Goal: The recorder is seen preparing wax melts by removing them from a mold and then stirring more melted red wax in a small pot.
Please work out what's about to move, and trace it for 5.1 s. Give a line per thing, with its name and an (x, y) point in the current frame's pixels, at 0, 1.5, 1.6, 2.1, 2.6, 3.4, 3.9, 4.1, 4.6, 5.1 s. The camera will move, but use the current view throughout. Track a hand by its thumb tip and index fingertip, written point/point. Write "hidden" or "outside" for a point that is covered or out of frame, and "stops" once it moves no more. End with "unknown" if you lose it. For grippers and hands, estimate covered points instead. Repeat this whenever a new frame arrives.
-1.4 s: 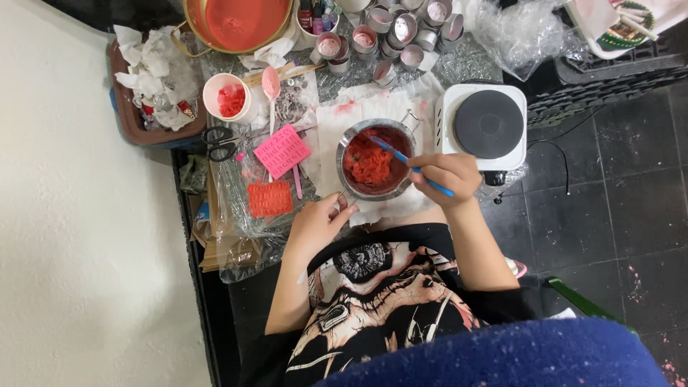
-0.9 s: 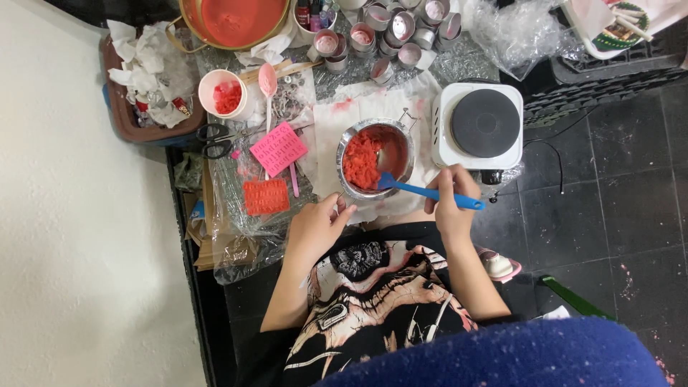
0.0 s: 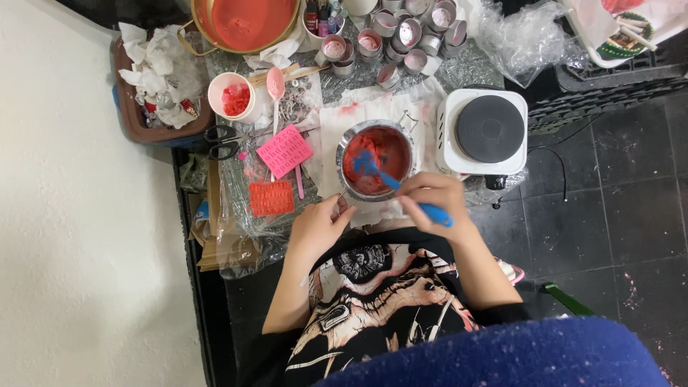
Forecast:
blue silicone spatula: (400, 189) (442, 188) (441, 190) (423, 167) (402, 157) (425, 155) (397, 169) (424, 155) (402, 120) (402, 120)
gold two-handled pot: (245, 14) (245, 14) (245, 14) (245, 14) (245, 14) (245, 14) (245, 14) (245, 14) (245, 14) (247, 43)
left hand: (355, 209)/(340, 213) (357, 207)/(344, 212) (356, 207)/(343, 212) (355, 204)/(341, 210) (361, 204)/(344, 210) (357, 205)/(341, 210) (359, 207)/(347, 212) (360, 207)/(346, 212) (282, 142)/(279, 132) (203, 83)/(196, 78)
right hand: (402, 197)/(404, 202) (460, 171)/(445, 195) (460, 170)/(442, 196) (428, 144)/(430, 171) (406, 143)/(410, 165) (428, 127)/(431, 158) (398, 152)/(404, 178) (435, 129)/(426, 159) (414, 100)/(444, 63) (382, 116)/(409, 72)

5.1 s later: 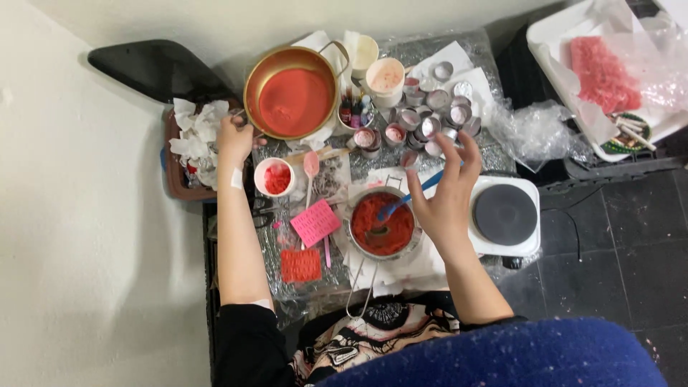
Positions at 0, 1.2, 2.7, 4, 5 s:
blue silicone spatula: (412, 195) (412, 195) (412, 195) (412, 195) (450, 229)
gold two-handled pot: (291, 94) (559, 144) (549, 182) (552, 174) (552, 174)
small steel melting pot: (383, 223) (383, 223) (383, 223) (386, 189) (409, 202)
left hand: (245, 123)/(240, 118) (464, 108)/(473, 103) (485, 129)/(485, 106) (377, 249)/(364, 229) (376, 244)/(372, 224)
right hand: (411, 171)/(439, 138) (432, 232)/(436, 219) (508, 255)/(503, 256) (478, 177)/(510, 157) (446, 239)/(451, 239)

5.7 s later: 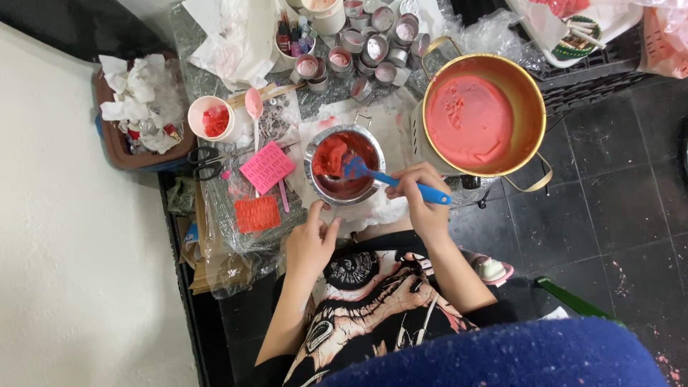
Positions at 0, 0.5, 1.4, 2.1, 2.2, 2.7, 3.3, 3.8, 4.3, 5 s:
blue silicone spatula: (396, 183) (400, 176) (396, 200) (387, 166) (389, 167) (387, 170) (396, 174) (396, 185) (410, 190) (394, 200)
left hand: (339, 220)/(327, 205) (334, 221)/(324, 206) (342, 219)/(331, 214) (336, 217)/(320, 214) (334, 216)/(320, 215) (341, 219)/(325, 215) (341, 217)/(325, 215) (336, 219)/(320, 217) (340, 222)/(325, 219) (340, 223)/(327, 223)
right hand: (405, 178)/(399, 187) (403, 196)/(401, 186) (409, 190)/(401, 196) (386, 159)/(389, 162) (379, 165)/(395, 162) (378, 169)/(368, 156) (388, 182)/(390, 170) (392, 186)/(388, 189) (420, 177)/(407, 193) (409, 188)/(391, 205)

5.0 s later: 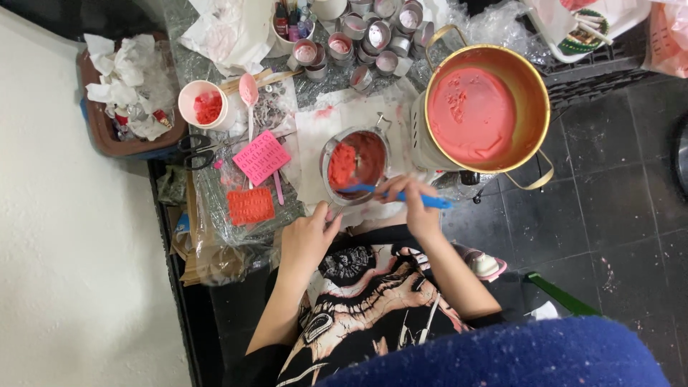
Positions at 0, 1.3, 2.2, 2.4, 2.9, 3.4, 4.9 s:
blue silicone spatula: (394, 196) (390, 188) (397, 183) (393, 188) (388, 213) (386, 180) (379, 195)
small steel melting pot: (355, 164) (343, 167) (338, 168) (341, 172) (348, 171) stops
left hand: (339, 218)/(325, 217) (326, 219)/(310, 219) (318, 219)/(301, 219) (314, 219)/(294, 220) (317, 216)/(297, 220) (334, 230)/(323, 228) (333, 224)/(320, 224)
right hand: (410, 184)/(392, 200) (395, 172)/(390, 195) (398, 173)/(396, 182) (388, 201)/(397, 197) (387, 206)/(379, 207) (420, 168)/(392, 189) (382, 188)/(381, 193)

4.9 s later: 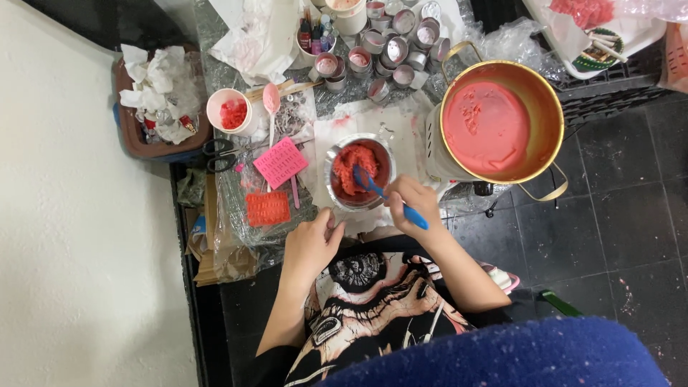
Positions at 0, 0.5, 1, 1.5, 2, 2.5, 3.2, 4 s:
blue silicone spatula: (388, 198) (405, 191) (404, 171) (400, 209) (390, 196) (408, 192) (404, 204) (400, 186)
right hand: (391, 191)/(390, 196) (392, 209)/(399, 197) (401, 181)/(404, 176) (402, 199)/(401, 208) (399, 186)/(395, 194) (430, 180)/(413, 195) (411, 196)/(410, 206) (398, 196)/(397, 191)

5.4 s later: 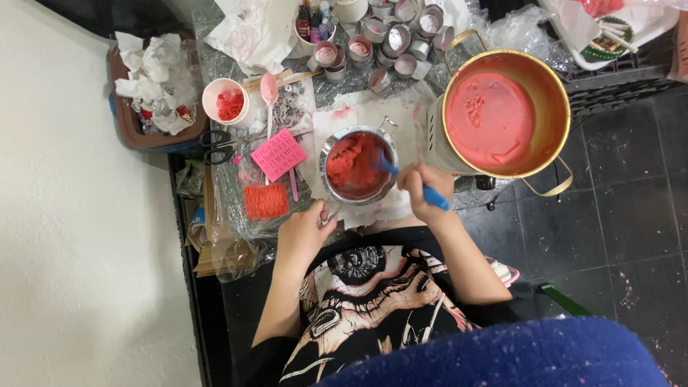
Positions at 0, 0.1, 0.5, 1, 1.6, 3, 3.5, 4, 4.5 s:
blue silicone spatula: (410, 183) (388, 188) (404, 186) (391, 203) (386, 197) (391, 197) (404, 167) (379, 194) (403, 179)
left hand: (338, 219)/(322, 218) (339, 219)/(323, 216) (337, 219)/(321, 217) (337, 218)/(319, 217) (338, 220)/(320, 219) (355, 220)/(340, 220) (345, 218)/(329, 221) (343, 220)/(326, 219) (342, 225)/(324, 222)
right hand: (411, 169)/(403, 184) (388, 181)/(386, 194) (405, 174)/(401, 192) (387, 198)/(391, 208) (386, 193)/(389, 204) (402, 191)/(381, 210) (436, 156)/(423, 174) (368, 218)/(380, 204) (393, 174)/(395, 178)

